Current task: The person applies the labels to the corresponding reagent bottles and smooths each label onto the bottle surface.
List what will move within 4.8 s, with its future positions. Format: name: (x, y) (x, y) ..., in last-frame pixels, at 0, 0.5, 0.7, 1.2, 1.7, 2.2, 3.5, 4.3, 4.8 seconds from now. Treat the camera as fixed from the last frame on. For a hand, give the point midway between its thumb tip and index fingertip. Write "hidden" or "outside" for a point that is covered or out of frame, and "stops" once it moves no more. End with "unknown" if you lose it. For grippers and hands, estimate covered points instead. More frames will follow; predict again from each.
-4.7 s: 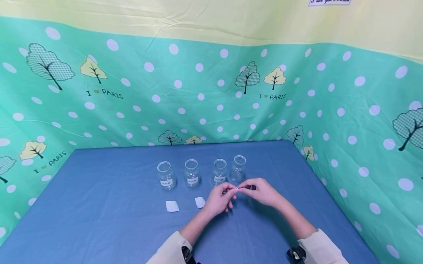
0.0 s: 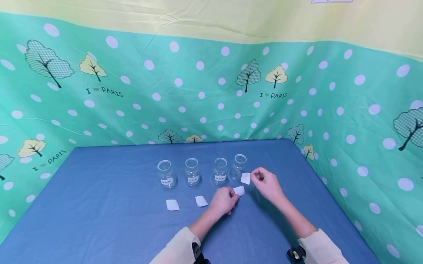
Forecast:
left hand: (235, 200) (233, 200) (232, 200) (233, 198) (236, 190) (237, 184) stops
right hand: (249, 177) (249, 177) (249, 178) (250, 178) (248, 179) (244, 181) (237, 189) (243, 181) (243, 182)

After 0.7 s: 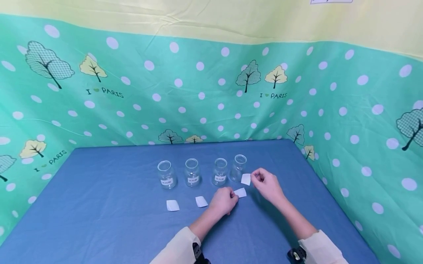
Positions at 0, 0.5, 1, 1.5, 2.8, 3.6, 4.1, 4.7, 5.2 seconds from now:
left hand: (232, 200) (233, 198) (236, 190) (237, 185) (233, 183) (233, 183) stops
right hand: (249, 178) (250, 178) (248, 179) (244, 182) (237, 189) (243, 181) stops

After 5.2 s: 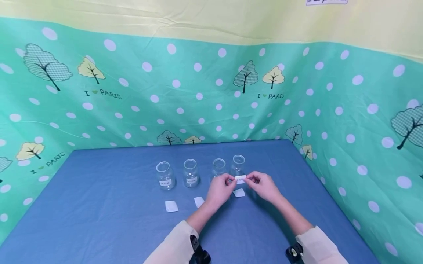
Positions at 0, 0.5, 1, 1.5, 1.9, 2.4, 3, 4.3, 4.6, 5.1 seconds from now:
right hand: (243, 182) (244, 180) (244, 178) (243, 178) (243, 176) (242, 176) (243, 172) stops

